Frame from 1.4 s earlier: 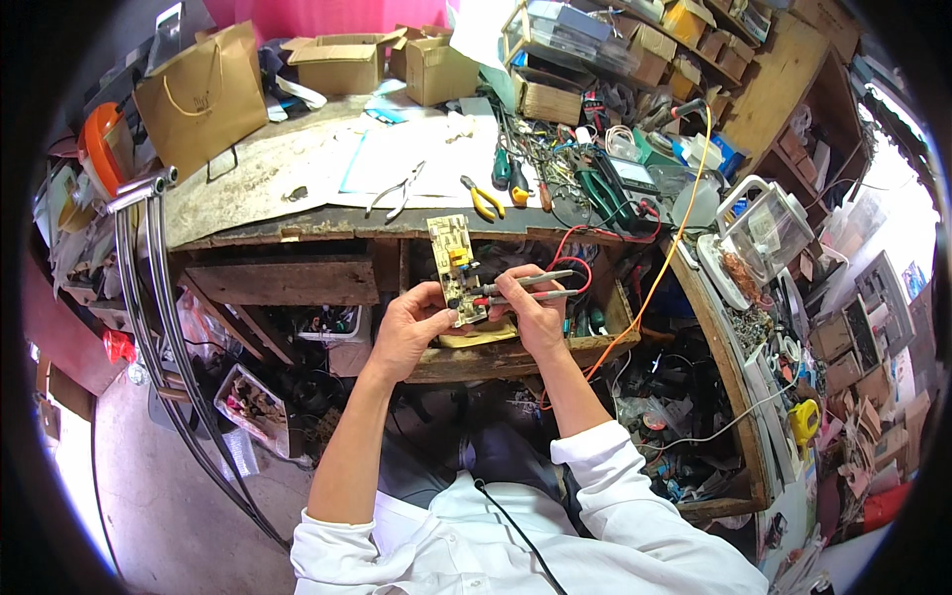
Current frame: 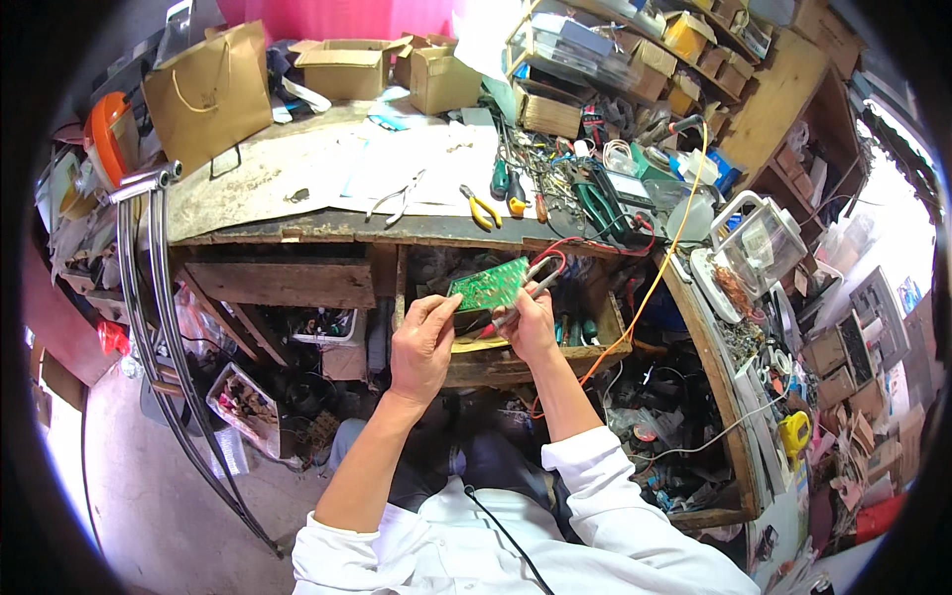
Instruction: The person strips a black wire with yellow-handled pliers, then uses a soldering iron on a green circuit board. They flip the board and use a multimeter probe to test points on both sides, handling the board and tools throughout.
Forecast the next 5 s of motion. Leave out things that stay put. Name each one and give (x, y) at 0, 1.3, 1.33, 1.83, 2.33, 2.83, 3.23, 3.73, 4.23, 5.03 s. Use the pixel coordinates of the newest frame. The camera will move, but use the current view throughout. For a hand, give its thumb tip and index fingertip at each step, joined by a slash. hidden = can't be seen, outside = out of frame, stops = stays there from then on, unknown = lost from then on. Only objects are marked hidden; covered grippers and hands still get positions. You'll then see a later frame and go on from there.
green and tan circuit board: (489, 286) (475, 319) (474, 318) (476, 322) (476, 323) (447, 293) (450, 283) stops
left hand: (449, 322)/(456, 298) (439, 292)/(451, 288) (440, 293)/(452, 289) (448, 299)/(455, 292) (448, 302)/(451, 296) (415, 289)/(413, 279) (419, 295)/(417, 281) stops
right hand: (509, 282)/(498, 290) (484, 290)/(479, 301) (484, 290)/(479, 300) (480, 293)/(477, 305) (476, 294)/(476, 307) (491, 280)/(480, 293) (491, 284)/(486, 290) (497, 281)/(493, 285) stops

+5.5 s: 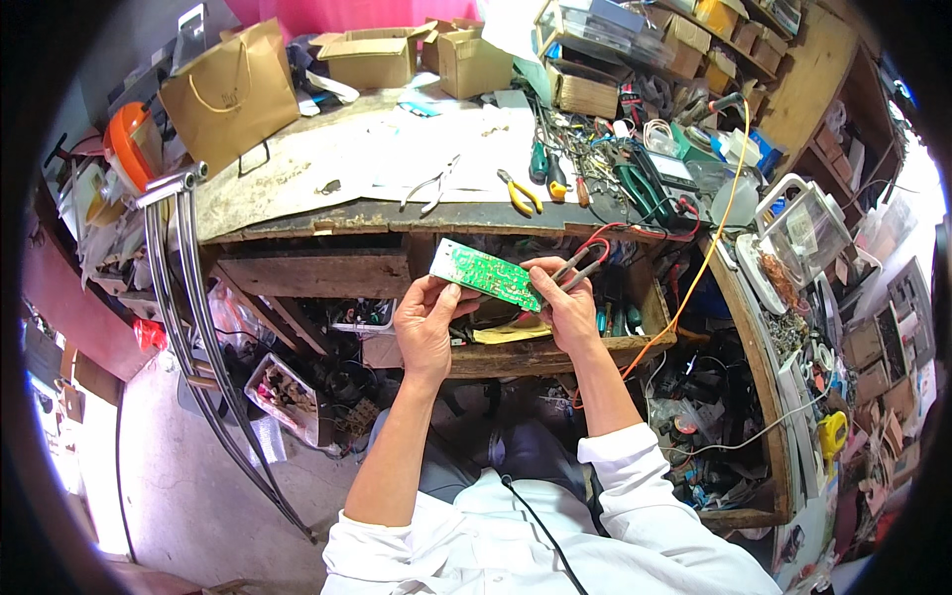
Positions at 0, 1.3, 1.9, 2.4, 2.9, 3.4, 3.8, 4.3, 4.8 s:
green and tan circuit board: (486, 275) (475, 279) (476, 279) (476, 282) (477, 275) (467, 254) (497, 260) (506, 264) (515, 270)
pair of multimeter probes: (564, 277) (534, 292) (536, 295) (535, 289) (546, 286) (575, 287) (565, 281) (551, 283) (554, 284)
left hand: (453, 286)/(454, 277) (445, 281)/(443, 276) (443, 281)/(444, 275) (435, 279)/(441, 278) (424, 277)/(436, 280) (429, 276)/(440, 272) (463, 274)/(470, 270) (472, 279)/(479, 274) (480, 283)/(486, 276)
right hand: (534, 271)/(527, 270) (515, 286)/(508, 288) (517, 280)/(518, 296) (511, 292)/(505, 283) (518, 282)/(509, 263) (609, 259)/(586, 264) (589, 264)/(565, 259) (552, 273)/(546, 269) (550, 272)/(543, 272)

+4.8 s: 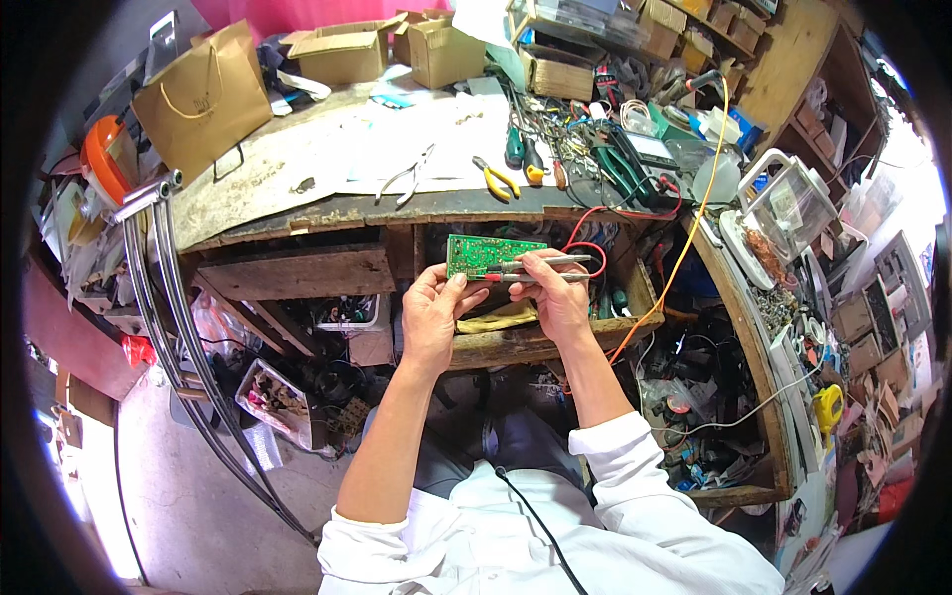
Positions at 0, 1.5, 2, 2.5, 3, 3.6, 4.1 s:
green and tan circuit board: (495, 257) (496, 260) (493, 264) (500, 273) (492, 269) (476, 267) (497, 274)
pair of multimeter probes: (535, 269) (536, 269) (560, 257) (587, 146) (585, 166) stops
right hand: (531, 257)/(524, 258) (529, 256)/(525, 258) (554, 236)/(550, 246) (582, 158)/(597, 151) (507, 251)/(508, 232) (491, 286)/(483, 266) (518, 256)/(486, 261)

